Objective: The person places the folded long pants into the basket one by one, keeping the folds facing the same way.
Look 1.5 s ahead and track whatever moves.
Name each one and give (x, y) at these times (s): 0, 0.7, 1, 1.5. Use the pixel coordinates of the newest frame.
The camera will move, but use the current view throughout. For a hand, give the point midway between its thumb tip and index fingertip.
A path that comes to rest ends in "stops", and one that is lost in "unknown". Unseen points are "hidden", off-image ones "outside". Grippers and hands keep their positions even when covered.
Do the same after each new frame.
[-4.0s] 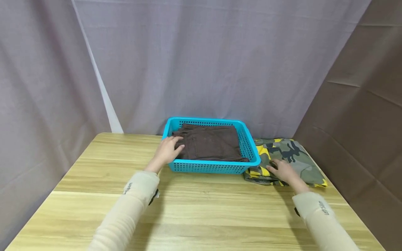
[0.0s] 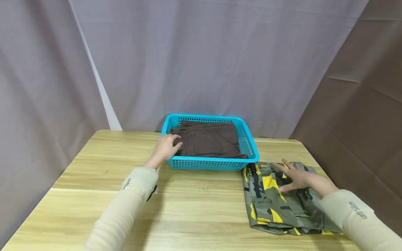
folded yellow and green camouflage pants: (289, 197) (288, 205) stops
right hand: (280, 178) (278, 194) (286, 192) (298, 193)

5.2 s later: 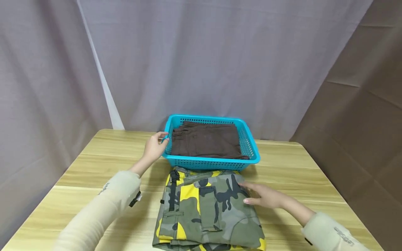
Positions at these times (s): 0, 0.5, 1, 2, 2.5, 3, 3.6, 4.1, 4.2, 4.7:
folded yellow and green camouflage pants: (209, 207) (209, 207) (209, 207) (209, 207) (209, 207) (209, 206) (209, 207) (211, 207) (212, 206) (215, 202)
left hand: (175, 136) (165, 149) (162, 170) (167, 188) (175, 189) (183, 195) (181, 195) (183, 192) (183, 191) (182, 184)
right hand: (246, 191) (252, 184) (261, 185) (260, 194) (252, 192) unknown

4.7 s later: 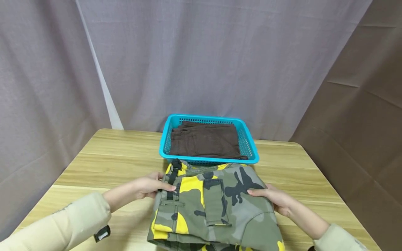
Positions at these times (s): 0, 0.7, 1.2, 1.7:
folded yellow and green camouflage pants: (214, 202) (213, 195) (214, 189) (214, 187)
left hand: (180, 184) (179, 175) (176, 170) (176, 167)
right hand: (252, 189) (255, 180) (261, 173) (261, 171)

